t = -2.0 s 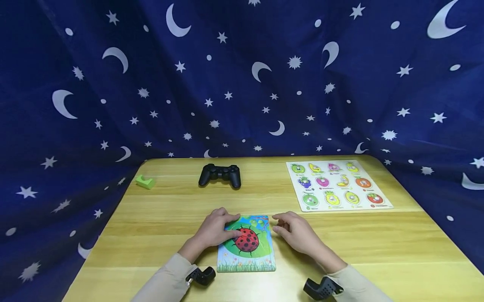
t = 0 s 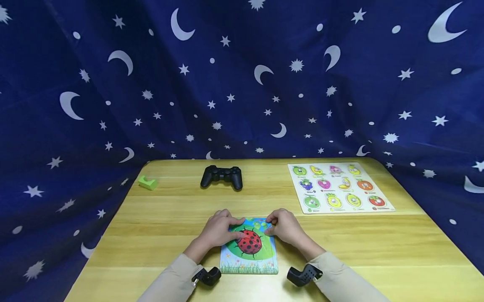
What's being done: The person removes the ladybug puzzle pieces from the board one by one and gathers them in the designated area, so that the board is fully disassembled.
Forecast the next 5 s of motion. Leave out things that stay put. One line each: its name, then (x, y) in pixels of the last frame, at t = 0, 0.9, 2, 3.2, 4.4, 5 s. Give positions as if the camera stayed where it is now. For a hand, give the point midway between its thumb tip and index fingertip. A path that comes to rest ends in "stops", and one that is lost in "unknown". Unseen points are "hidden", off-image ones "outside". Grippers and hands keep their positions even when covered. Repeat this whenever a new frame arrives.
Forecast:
blue and green corner puzzle piece: (262, 226) (262, 225) (306, 230) (337, 231) stops
right hand: (271, 232) (271, 232) (316, 233) (348, 233) (264, 230) (255, 234)

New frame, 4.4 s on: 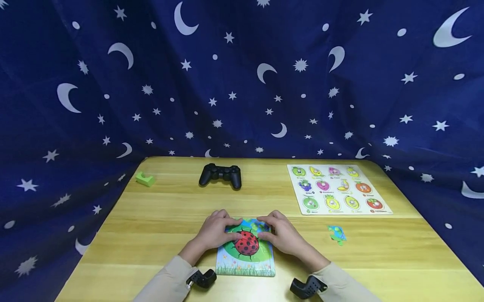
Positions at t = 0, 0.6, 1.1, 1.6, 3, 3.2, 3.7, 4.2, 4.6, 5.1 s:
blue, green and red puzzle piece: (246, 228) (246, 228) (246, 228) (245, 228) (245, 227) (245, 227) (245, 227) (244, 228) (243, 227) (258, 226)
right hand: (263, 230) (254, 234) (253, 234) (254, 237) (253, 233) (253, 233) (252, 233) (252, 233) (251, 233) (265, 229)

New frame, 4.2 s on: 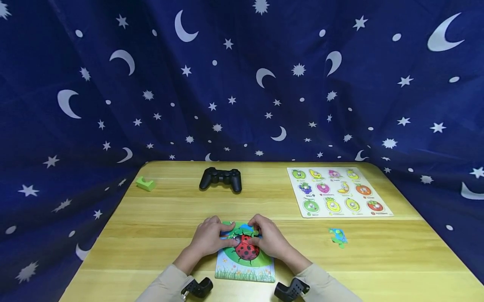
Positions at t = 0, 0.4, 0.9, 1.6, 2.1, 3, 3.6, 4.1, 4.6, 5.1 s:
blue, green and red puzzle piece: (244, 231) (244, 230) (259, 229) (338, 233) (334, 228) (315, 230) (311, 234) stops
right hand: (253, 237) (252, 236) (266, 232) (348, 238) (344, 233) (324, 235) (319, 238) stops

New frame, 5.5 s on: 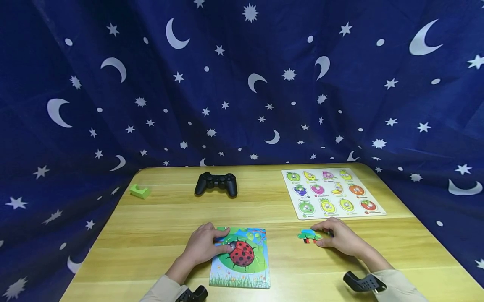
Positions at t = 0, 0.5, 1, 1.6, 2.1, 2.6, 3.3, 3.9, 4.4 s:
right hand: (319, 240) (322, 240) (320, 238) (246, 245) (237, 248) stops

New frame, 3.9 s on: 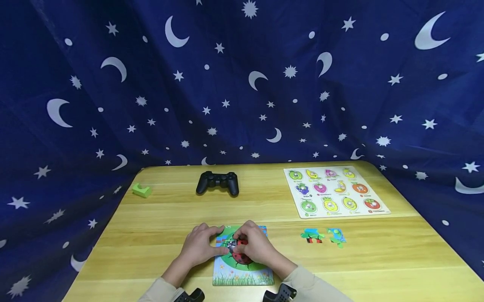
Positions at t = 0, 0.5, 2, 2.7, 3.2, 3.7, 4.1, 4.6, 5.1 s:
green puzzle piece with ladybug head: (228, 235) (229, 235) (321, 226) (296, 235) (290, 236) stops
right hand: (238, 249) (237, 246) (331, 229) (307, 236) (300, 237) stops

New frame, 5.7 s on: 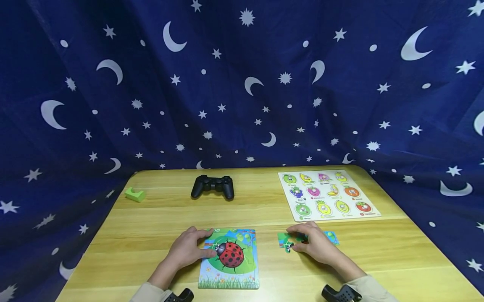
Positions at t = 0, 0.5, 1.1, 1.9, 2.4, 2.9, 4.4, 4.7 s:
left hand: (219, 246) (219, 246) (219, 246) (226, 247) (239, 261) stops
right hand: (295, 242) (292, 239) (258, 252) (252, 254) stops

